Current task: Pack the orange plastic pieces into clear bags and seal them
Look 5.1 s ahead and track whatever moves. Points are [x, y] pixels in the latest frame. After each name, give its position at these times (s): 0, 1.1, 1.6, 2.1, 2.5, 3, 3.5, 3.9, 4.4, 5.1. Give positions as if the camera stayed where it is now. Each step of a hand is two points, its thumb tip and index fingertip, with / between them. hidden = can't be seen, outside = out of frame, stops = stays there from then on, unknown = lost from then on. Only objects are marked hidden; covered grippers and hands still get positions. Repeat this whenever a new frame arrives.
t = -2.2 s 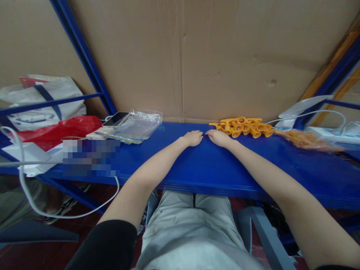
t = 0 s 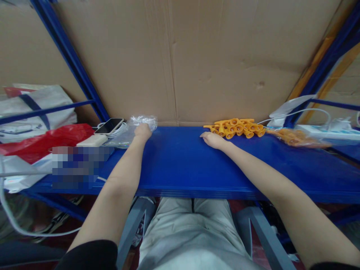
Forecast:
clear plastic bag with colorful header: [137, 130] [177, 128] [177, 129] [180, 129] [180, 128] [180, 128] [180, 129] [179, 130] [181, 131] [188, 133]
orange plastic piece: hidden hidden hidden hidden [214, 128] [209, 124] [205, 133] [206, 133] [208, 131] [199, 135]
left hand: [147, 131]/[147, 129] [178, 140]/[184, 138] [178, 139]/[184, 138] [172, 138]/[182, 138] [181, 138]/[184, 139] [180, 137]/[182, 138] [180, 138]/[182, 139] [170, 132]/[166, 127] [175, 136]/[172, 132] [181, 133]/[178, 130]

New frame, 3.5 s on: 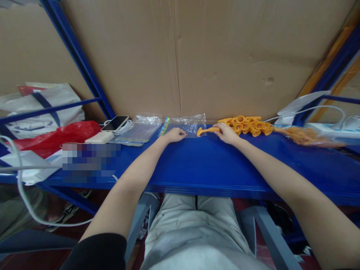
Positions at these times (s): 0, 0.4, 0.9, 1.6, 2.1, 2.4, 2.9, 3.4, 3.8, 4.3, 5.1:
clear plastic bag with colorful header: [185, 127] [184, 127] [186, 129] [192, 131] [195, 131] [194, 130] [195, 131] [194, 131] stops
orange plastic piece: [210, 130] [211, 130] [212, 129] [204, 133] [192, 134] [184, 134] [187, 136] stops
left hand: [185, 135]/[187, 137] [174, 129]/[170, 125] [180, 133]/[176, 129] [185, 131]/[182, 128] [177, 122]/[183, 125] [174, 120]/[181, 124] [186, 129]/[188, 128] [188, 130]/[189, 129] [187, 129]/[186, 129] stops
right hand: [214, 131]/[210, 127] [216, 131]/[212, 128] [218, 129]/[213, 126] [208, 135]/[206, 132] [198, 136]/[195, 133] [191, 135]/[188, 131] [191, 135]/[188, 132] [197, 135]/[192, 134] [226, 126]/[227, 127] [215, 131]/[220, 126] [223, 123]/[223, 120]

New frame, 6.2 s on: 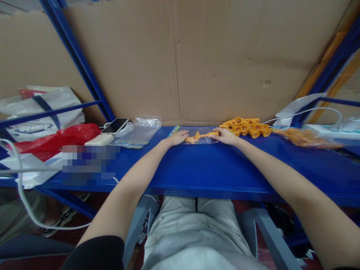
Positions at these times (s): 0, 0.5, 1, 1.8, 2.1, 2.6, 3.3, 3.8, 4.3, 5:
clear plastic bag with colorful header: [194, 136] [196, 136] [195, 135] [195, 135] [194, 135] [189, 133] [188, 132] [188, 132] [183, 131] [183, 131]
orange plastic piece: [188, 140] [187, 139] [188, 139] [189, 139] [188, 138] [182, 137] [180, 137] [180, 137] [176, 136] [176, 136]
orange plastic piece: [207, 135] [205, 135] [199, 133] [190, 131] [190, 131] [183, 130] [182, 129] [181, 129] [177, 129] [178, 129]
orange plastic piece: hidden hidden hidden hidden hidden [231, 133] [231, 133] [226, 135] [222, 137] [219, 128]
left hand: [187, 134]/[188, 131] [183, 125]/[186, 127] [182, 125]/[191, 129] [186, 133]/[187, 131] [185, 133]/[187, 131] [180, 130]/[180, 130] [178, 131]/[178, 130] [177, 131]/[178, 130] [171, 131]/[173, 132] [171, 131]/[173, 131]

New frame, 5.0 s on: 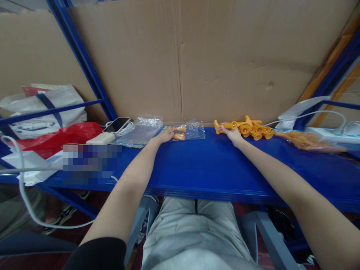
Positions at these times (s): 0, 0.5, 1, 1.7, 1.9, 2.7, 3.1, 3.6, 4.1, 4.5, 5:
clear plastic bag with colorful header: [184, 132] [186, 133] [190, 137] [195, 141] stops
orange plastic piece: [177, 137] [178, 138] [180, 142] [185, 145] [186, 145] [187, 145] stops
orange plastic piece: [179, 129] [180, 129] [186, 134] [190, 138] [191, 137] [192, 137] [193, 137] stops
orange plastic piece: [221, 129] [222, 125] [214, 135] [212, 137] [212, 135] [207, 136] [202, 134] stops
left hand: [172, 131]/[175, 132] [173, 134]/[177, 132] [181, 135]/[184, 134] [185, 133]/[188, 134] [187, 133]/[189, 131] [186, 129]/[183, 126] [189, 131]/[186, 128] [189, 130]/[186, 127] [190, 132]/[188, 128] [191, 132]/[189, 129] [191, 132]/[194, 129]
right hand: [219, 125]/[218, 124] [217, 125]/[218, 128] [214, 136]/[213, 135] [216, 139]/[212, 137] [216, 137]/[214, 136] [217, 135]/[217, 134] [213, 137]/[211, 138] [210, 134]/[210, 131] stops

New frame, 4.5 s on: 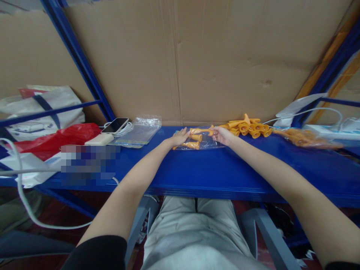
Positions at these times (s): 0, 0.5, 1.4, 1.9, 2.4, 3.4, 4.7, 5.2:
clear plastic bag with colorful header: [197, 139] [196, 139] [196, 138] [195, 138] [195, 138] [190, 136] [185, 134] [185, 134]
orange plastic piece: [202, 130] [202, 132] [198, 132] [195, 132] [196, 133] [194, 132] [187, 131] [187, 131]
left hand: [189, 131]/[187, 128] [189, 132]/[193, 129] [181, 127]/[180, 127] [182, 127]/[181, 126] [184, 127]/[184, 123] [191, 133]/[190, 136] [182, 132]/[181, 129] [182, 132]/[183, 132]
right hand: [209, 130]/[210, 130] [208, 131]/[210, 132] [207, 136]/[210, 130] [205, 137]/[204, 130] [204, 138]/[202, 132] [209, 132]/[205, 132] [217, 135]/[210, 133] [219, 132]/[216, 133]

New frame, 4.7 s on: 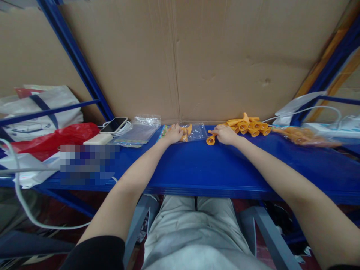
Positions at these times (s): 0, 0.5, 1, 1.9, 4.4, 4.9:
clear plastic bag with colorful header: [184, 133] [184, 133] [187, 133] [196, 136] stops
orange plastic piece: [183, 139] [183, 139] [185, 139] [189, 140] [194, 141] [194, 141]
orange plastic piece: [187, 130] [187, 130] [189, 130] [192, 132] [200, 132] hidden
orange plastic piece: [212, 137] [212, 134] [218, 126] [210, 133] [207, 137] [202, 137]
left hand: [181, 131]/[180, 128] [181, 131]/[183, 132] [184, 132]/[185, 134] [187, 127]/[187, 128] [195, 133]/[196, 135] [194, 129]/[195, 130]
right hand: [216, 134]/[209, 132] [218, 131]/[215, 132] [226, 125]/[223, 125] [215, 135]/[209, 134] [215, 133]/[214, 130] [207, 136]/[206, 134]

